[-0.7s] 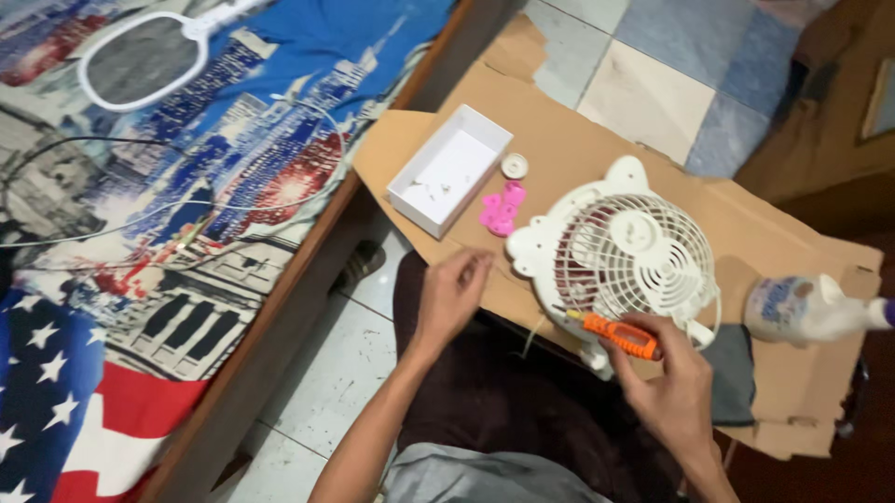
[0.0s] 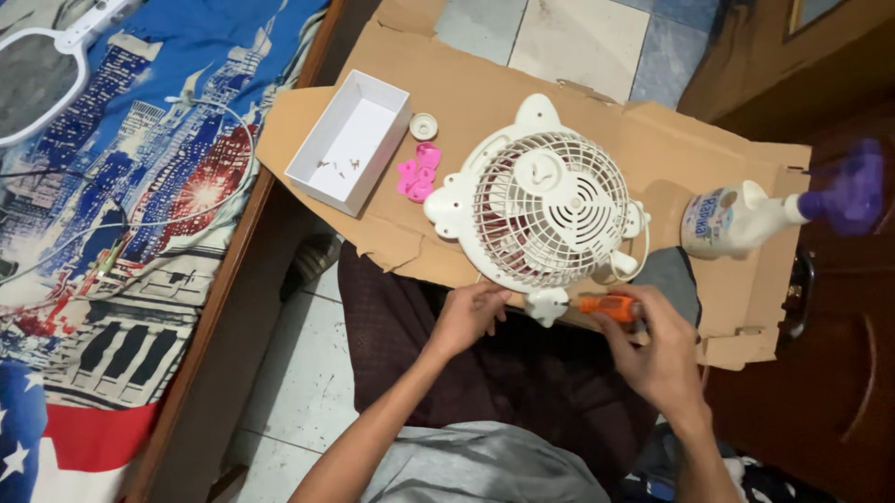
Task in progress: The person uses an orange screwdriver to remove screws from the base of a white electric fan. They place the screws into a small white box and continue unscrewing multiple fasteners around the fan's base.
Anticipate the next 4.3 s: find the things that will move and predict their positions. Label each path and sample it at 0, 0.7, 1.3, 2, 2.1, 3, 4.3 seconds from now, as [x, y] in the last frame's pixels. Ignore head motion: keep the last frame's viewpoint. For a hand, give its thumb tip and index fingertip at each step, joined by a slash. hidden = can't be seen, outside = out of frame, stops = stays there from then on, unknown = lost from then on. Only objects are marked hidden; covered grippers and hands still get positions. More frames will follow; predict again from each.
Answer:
orange screwdriver: [606, 306] [559, 314] [536, 314] [599, 325] [667, 304] [644, 251] [656, 237]
white electric fan: [538, 210] [538, 210] [538, 210] [538, 210] [538, 210] [538, 210] [546, 229]
left hand: [505, 295]/[509, 294] [478, 274]/[483, 286] [531, 330]/[541, 303] [531, 327]/[532, 311] [527, 326]/[528, 311] [430, 251]/[432, 242] [453, 252]/[438, 211]
right hand: [599, 315]/[617, 290] [554, 329]/[559, 301] [536, 325]/[545, 299] [615, 348]/[610, 313] [673, 321]/[686, 298] [629, 265]/[652, 241] [618, 280]/[630, 263]

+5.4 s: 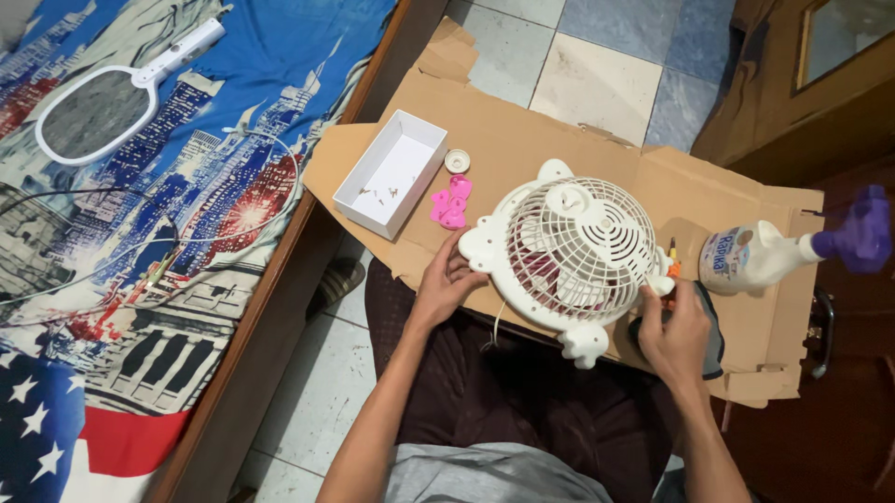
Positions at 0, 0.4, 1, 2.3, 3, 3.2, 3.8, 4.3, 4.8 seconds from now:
left hand: [487, 277]/[470, 225] [489, 275]/[471, 226] [488, 267]/[473, 231] [480, 244]/[494, 231] [494, 238]/[504, 221] [490, 238]/[502, 222] [487, 242]/[496, 225] stops
right hand: [647, 289]/[662, 284] [652, 282]/[668, 270] [664, 271]/[675, 270] stops

